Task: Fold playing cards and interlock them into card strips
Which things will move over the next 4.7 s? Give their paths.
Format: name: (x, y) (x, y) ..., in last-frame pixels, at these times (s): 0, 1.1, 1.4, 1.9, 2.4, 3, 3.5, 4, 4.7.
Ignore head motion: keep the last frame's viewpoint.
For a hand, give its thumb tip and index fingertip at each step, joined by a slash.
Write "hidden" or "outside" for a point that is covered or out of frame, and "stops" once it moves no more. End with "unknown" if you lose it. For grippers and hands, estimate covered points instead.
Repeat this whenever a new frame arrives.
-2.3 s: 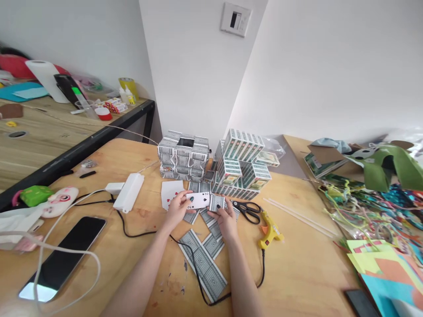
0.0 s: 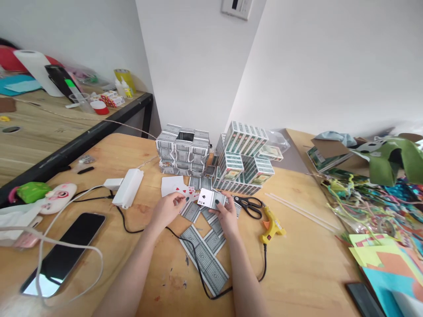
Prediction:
left hand: (186, 202)/(185, 201) (188, 193)/(190, 194) (188, 194)/(189, 196) (188, 194)/(189, 195) (188, 195)/(190, 195) (190, 196)/(191, 200) (190, 196)/(191, 200) (193, 197)/(191, 202) (195, 200)/(196, 198)

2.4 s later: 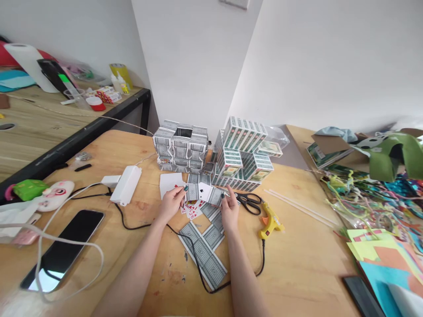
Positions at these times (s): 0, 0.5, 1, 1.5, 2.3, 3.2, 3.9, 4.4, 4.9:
two of spades playing card: (206, 192) (208, 192) (208, 193) (205, 194) (200, 198) (193, 191) stops
folded gray-backed card: (192, 192) (194, 193) (194, 193) (191, 194) (186, 199) (171, 196) (178, 197) stops
left hand: (187, 191)/(189, 192) (189, 193)/(190, 197) (188, 193)/(190, 197) (191, 194)/(190, 199) (194, 197)/(195, 194) (181, 192)/(183, 189) stops

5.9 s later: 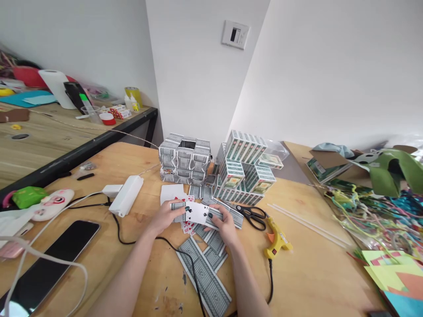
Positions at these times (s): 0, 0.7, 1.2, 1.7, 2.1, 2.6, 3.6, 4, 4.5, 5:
folded gray-backed card: (178, 211) (184, 214) (187, 212) (188, 217) (188, 217) (189, 218) (191, 219) (192, 220) (192, 218) (192, 211)
left hand: (187, 208)/(187, 202) (192, 210)/(193, 207) (190, 203)/(192, 206) (193, 206)/(190, 215) (193, 207)/(191, 216) (194, 207)/(191, 216) (197, 208)/(191, 218) (196, 208)/(191, 218) (193, 203)/(194, 214) (196, 208)/(198, 209)
right hand: (211, 215)/(210, 209) (212, 212)/(212, 206) (208, 215)/(210, 207) (210, 218)/(210, 211) (210, 218)/(210, 212) (210, 218)/(209, 212) (205, 219)/(206, 213) stops

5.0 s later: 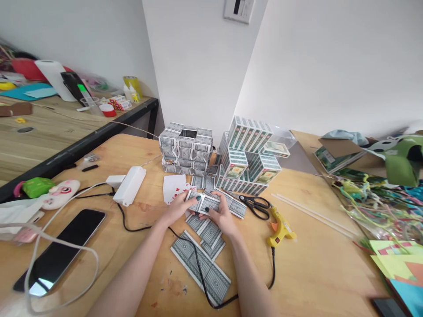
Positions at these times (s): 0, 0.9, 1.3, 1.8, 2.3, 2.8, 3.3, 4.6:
two of spades playing card: (200, 203) (207, 199) (206, 198) (210, 198) (213, 194) (207, 197) (202, 203) (203, 197)
folded gray-backed card: (210, 205) (219, 203) (219, 203) (220, 202) (225, 200) (218, 203) (213, 206) (212, 200)
folded gray-backed card: (194, 201) (196, 196) (195, 194) (204, 197) (191, 192) (193, 198) (193, 202) (195, 192)
left hand: (198, 198)/(200, 198) (196, 194)/(189, 191) (191, 190)/(187, 190) (204, 200)/(199, 193) (186, 191)/(185, 185) (189, 194)/(193, 189) (187, 194)/(191, 189) (188, 200)/(194, 200)
right hand: (208, 211)/(213, 197) (216, 201)/(224, 196) (216, 201)/(225, 197) (215, 201)/(223, 197) (222, 199)/(229, 196) (216, 201)/(221, 197) (211, 205)/(216, 199) (219, 198)/(216, 191)

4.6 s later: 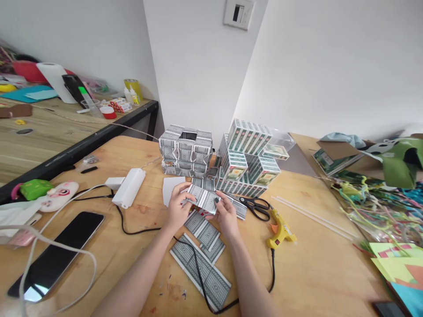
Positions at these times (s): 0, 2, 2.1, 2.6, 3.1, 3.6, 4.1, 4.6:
short strip of gray-backed cards: (202, 229) (200, 220) (200, 220) (220, 205) (221, 198) stops
folded gray-backed card: (212, 250) (212, 250) (212, 250) (212, 250) (213, 247) (221, 215) (217, 210) (218, 203)
red face playing card: (197, 207) (197, 207) (197, 207) (197, 207) (198, 208) (189, 203) (192, 206) (190, 207)
right hand: (219, 200)/(216, 193) (203, 234)/(210, 208) (205, 234)/(210, 212) (226, 215)/(228, 201) (215, 233)/(216, 215) (217, 212)/(221, 214) (217, 205)/(221, 213) (216, 205)/(220, 205)

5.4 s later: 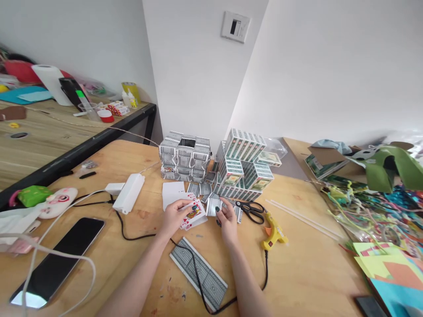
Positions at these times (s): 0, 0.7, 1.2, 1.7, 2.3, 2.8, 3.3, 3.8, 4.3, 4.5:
folded gray-backed card: (214, 207) (213, 208) (212, 210) (210, 212) (217, 208) (215, 210) (213, 211) (213, 211) (220, 210) (228, 206)
red face playing card: (193, 211) (192, 209) (195, 213) (193, 216) (201, 214) (201, 215) (199, 215) (198, 215) (203, 207) (212, 200)
left hand: (193, 207)/(194, 203) (192, 204)/(191, 201) (195, 208)/(196, 206) (194, 209)/(197, 209) (200, 206)/(202, 205) (200, 208)/(203, 208) (196, 201)/(197, 198) (210, 189)/(202, 188) (195, 186)/(195, 187) (187, 193)/(186, 190)
right hand: (218, 210)/(220, 200) (218, 210)/(219, 200) (215, 210)/(216, 201) (214, 212)/(214, 202) (217, 209)/(220, 197) (214, 212)/(217, 202) (212, 212)/(216, 203) (210, 211)/(215, 212) (218, 208)/(220, 206) (221, 207)/(225, 204)

